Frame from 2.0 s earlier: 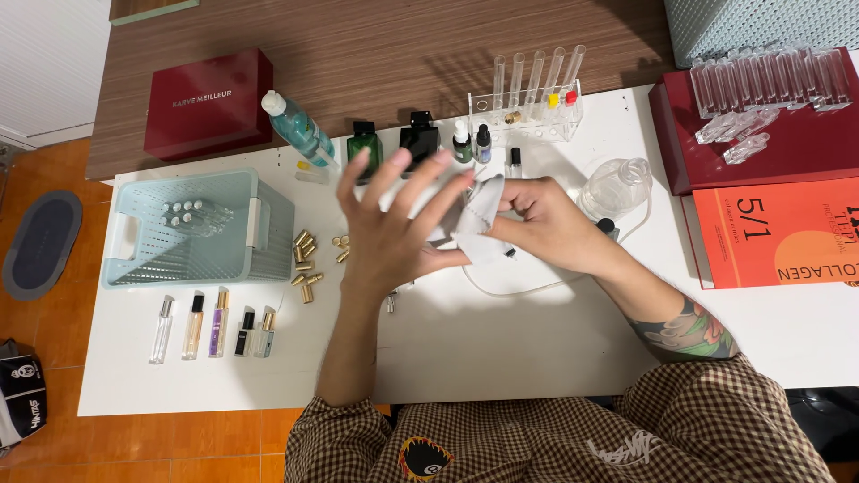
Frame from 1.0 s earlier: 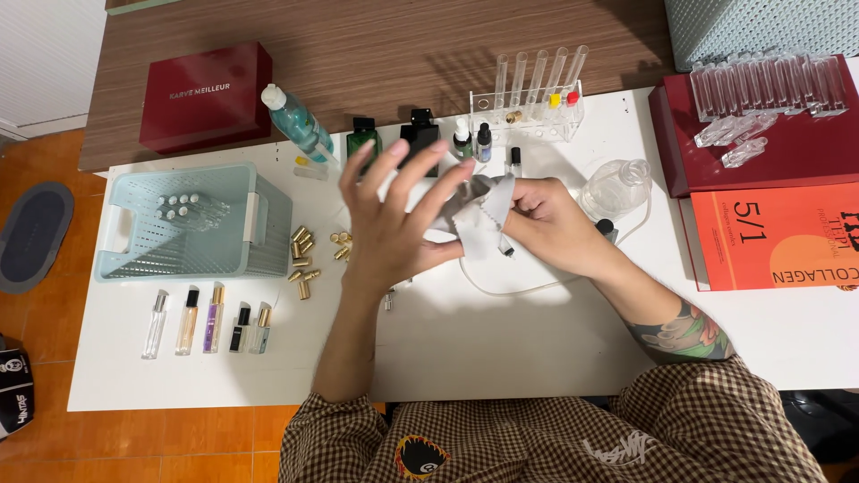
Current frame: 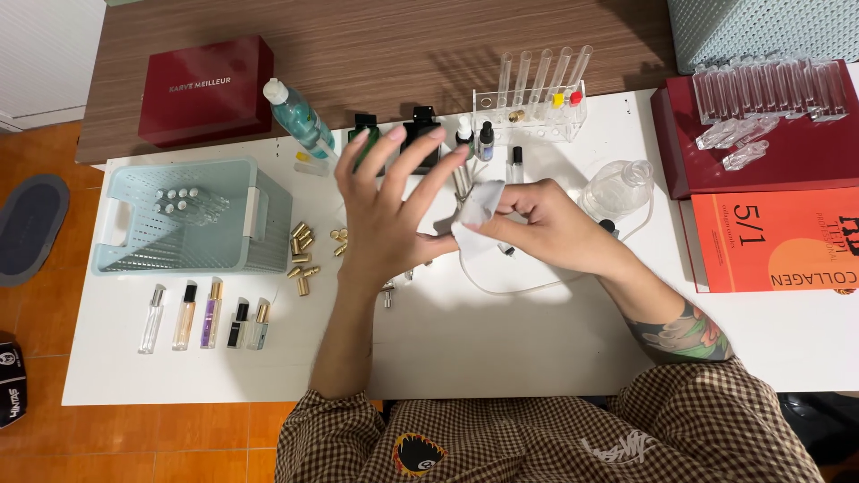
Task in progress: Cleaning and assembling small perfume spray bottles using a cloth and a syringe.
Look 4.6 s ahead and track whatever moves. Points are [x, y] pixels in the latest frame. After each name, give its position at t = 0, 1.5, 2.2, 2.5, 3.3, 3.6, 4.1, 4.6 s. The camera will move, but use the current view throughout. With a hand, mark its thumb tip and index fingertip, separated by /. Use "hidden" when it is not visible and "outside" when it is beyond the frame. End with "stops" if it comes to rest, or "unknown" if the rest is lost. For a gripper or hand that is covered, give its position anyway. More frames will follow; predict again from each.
clear glass perfume vial: [460, 190] [472, 213] [482, 224] [483, 212] [480, 203] [491, 210] [490, 205] [484, 209]
light grey cleaning cloth: [476, 216] [481, 220] [470, 233] [489, 220] [493, 200] [494, 207] [501, 196] [497, 205]
left hand: [485, 223]/[467, 160] [476, 257]/[480, 185] [503, 276]/[488, 184] [498, 265]/[488, 182] [496, 249]/[481, 160] [492, 243]/[495, 175] [488, 240]/[492, 169] [488, 247]/[485, 171]
right hand: [482, 227]/[476, 222] [481, 229]/[474, 219] [501, 211]/[476, 191] [493, 224]/[479, 202] [499, 194]/[490, 183] [488, 210]/[481, 196] [499, 194]/[489, 190] [493, 212]/[482, 195]

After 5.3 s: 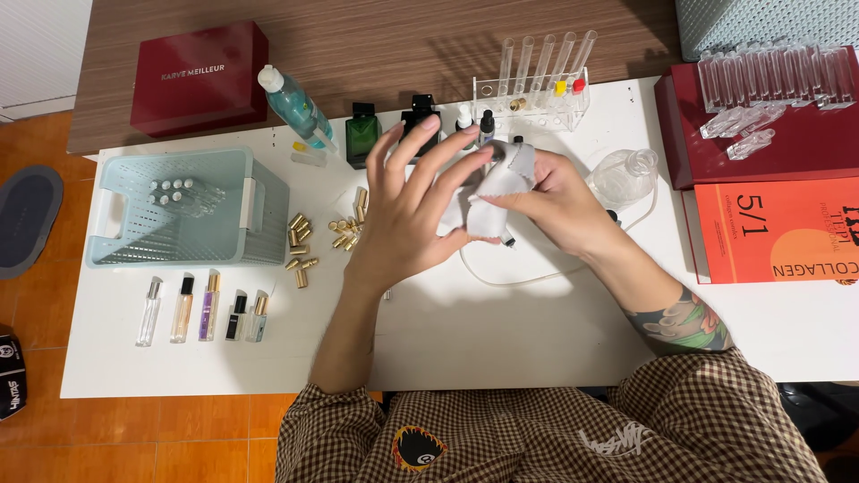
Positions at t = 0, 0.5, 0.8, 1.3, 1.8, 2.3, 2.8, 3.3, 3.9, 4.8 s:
clear glass perfume vial: [486, 192] [478, 188] [480, 188] [492, 200] [483, 189] [490, 204] [482, 215] [482, 206] [473, 195] [504, 205]
light grey cleaning cloth: [494, 192] [504, 182] [501, 187] [492, 191] [495, 187] [497, 191] [494, 211] [492, 205] [491, 210] [504, 202]
left hand: [489, 230]/[483, 154] [503, 236]/[476, 150] [498, 231]/[477, 152] [501, 236]/[483, 162] [500, 227]/[476, 150] [503, 236]/[486, 164] [498, 246]/[479, 171] [484, 234]/[477, 169] [477, 226]/[469, 162] [508, 248]/[495, 160]
right hand: [493, 199]/[482, 181] [501, 184]/[490, 174] [490, 198]/[482, 178] [490, 196]/[478, 189] [493, 196]/[479, 181] [487, 204]/[477, 188] [497, 217]/[480, 206] [494, 214]/[485, 207] [491, 216]/[483, 204] [507, 200]/[494, 189]

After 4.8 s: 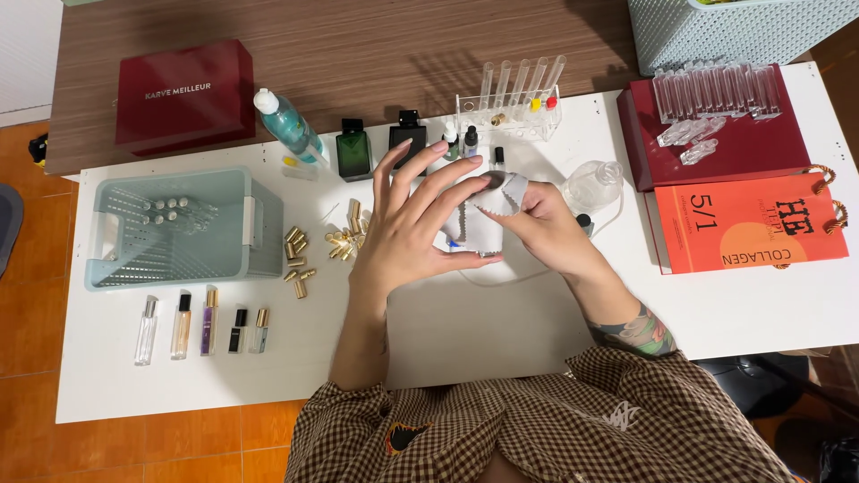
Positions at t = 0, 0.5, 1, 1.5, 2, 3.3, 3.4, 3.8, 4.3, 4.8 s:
clear glass perfume vial: [489, 219] [487, 220] [485, 218] [486, 218] [478, 208] [481, 213] [480, 210] [474, 205] [481, 214] [490, 214]

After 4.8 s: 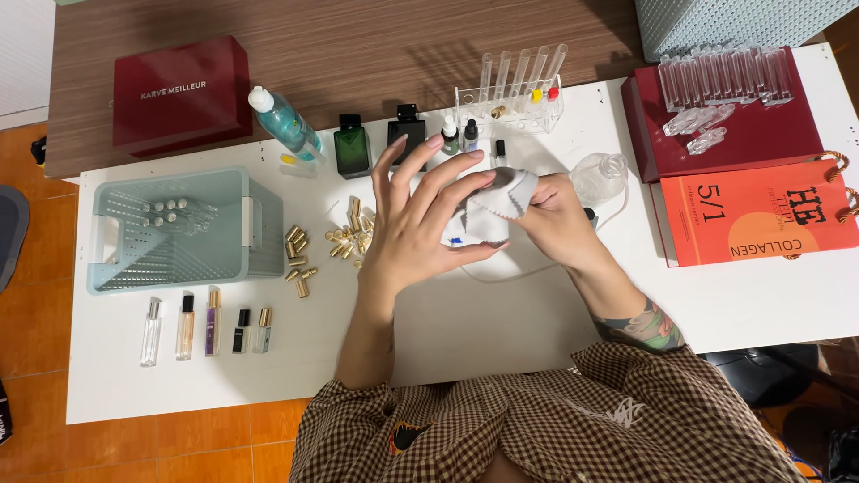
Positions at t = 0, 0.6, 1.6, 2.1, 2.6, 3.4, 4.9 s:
left hand: [500, 241]/[484, 176] [501, 242]/[482, 168] [494, 240]/[488, 170] [502, 250]/[490, 165] [512, 246]/[489, 156] stops
right hand: [496, 208]/[487, 200] [491, 209]/[479, 202] [491, 203]/[483, 191] [494, 199]/[486, 178] [507, 187]/[499, 174] [506, 188]/[498, 170] [506, 177]/[490, 182]

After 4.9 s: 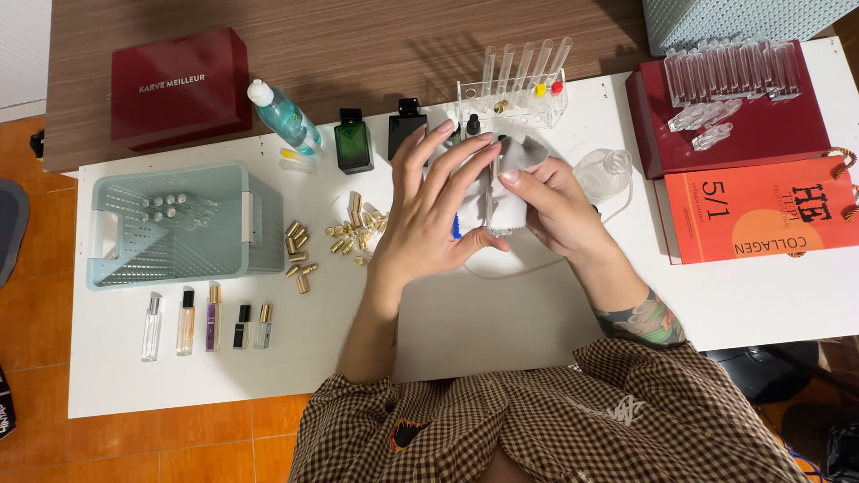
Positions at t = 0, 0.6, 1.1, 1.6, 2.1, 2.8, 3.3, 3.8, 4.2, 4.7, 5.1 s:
clear glass perfume vial: [489, 190] [483, 173] [491, 187] [499, 190] [491, 191] [482, 186] [480, 188] [493, 199] [476, 184] [486, 191] [532, 210]
light grey cleaning cloth: [502, 185] [492, 177] [498, 182] [501, 185] [501, 184] [508, 183] [500, 180] [505, 197] [495, 187] [501, 200] [538, 219]
left hand: [516, 244]/[492, 149] [500, 217]/[478, 140] [513, 234]/[487, 147] [512, 231]/[498, 149] [502, 226]/[490, 153] [495, 230]/[484, 157] [488, 227]/[481, 156] [494, 242]/[490, 166] [485, 221]/[478, 154] [485, 223]/[482, 160] [526, 256]/[536, 178]
right hand: [507, 172]/[491, 176] [497, 172]/[486, 171] [513, 165]/[493, 175] [502, 183]/[493, 183] [501, 190]/[493, 186] [504, 191]/[496, 184] [496, 194]/[487, 184] [503, 196]/[491, 188] [483, 195]/[477, 185] [496, 209]/[491, 201] [543, 215]/[530, 208]

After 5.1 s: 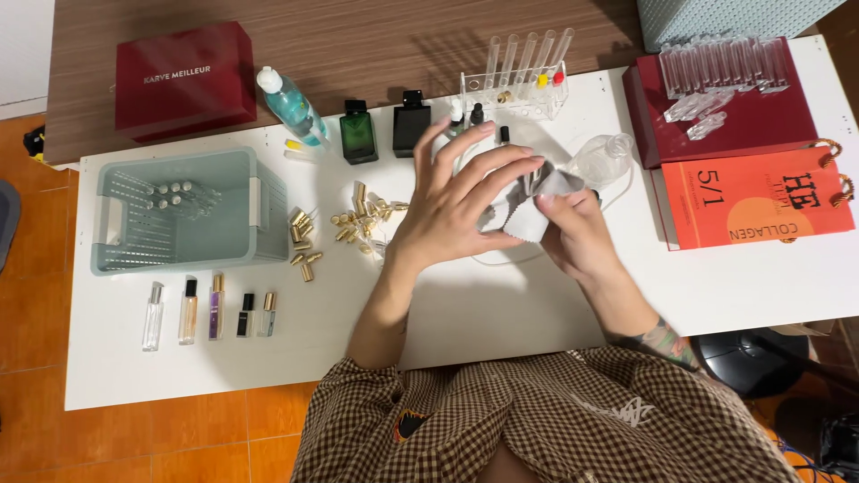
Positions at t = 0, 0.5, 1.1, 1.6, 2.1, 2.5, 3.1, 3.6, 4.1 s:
clear glass perfume vial: [529, 195] [540, 214] [356, 202] [169, 185] [207, 187] hidden hidden hidden hidden
light grey cleaning cloth: [534, 203] [561, 222] [565, 248] [582, 248] [632, 244] [685, 220] [670, 192] [649, 209] [649, 209]
thin clear tube with blue clip: [497, 263] [497, 263] [497, 263] [497, 263] [497, 263] [497, 263] [488, 250] [502, 262] [473, 238]
small clear plastic syringe: [491, 204] [491, 204] [491, 204] [491, 204] [491, 204] [491, 204] [491, 204] [491, 204] [476, 177]
left hand: [523, 240]/[533, 160] [533, 220]/[540, 184] [340, 207]/[332, 193] [174, 181]/[174, 179] [207, 186]/[202, 184] [362, 188]/[364, 172] [503, 145]/[498, 140] [507, 174]/[507, 166] [446, 177]/[440, 168]
right hand: [539, 201]/[527, 194] [567, 224]/[557, 221] [580, 251]/[573, 262] [590, 247]/[584, 253] [634, 255]/[627, 245] [695, 232]/[690, 222] [673, 239]/[673, 214] [554, 235]/[555, 209] [486, 198]/[483, 175]

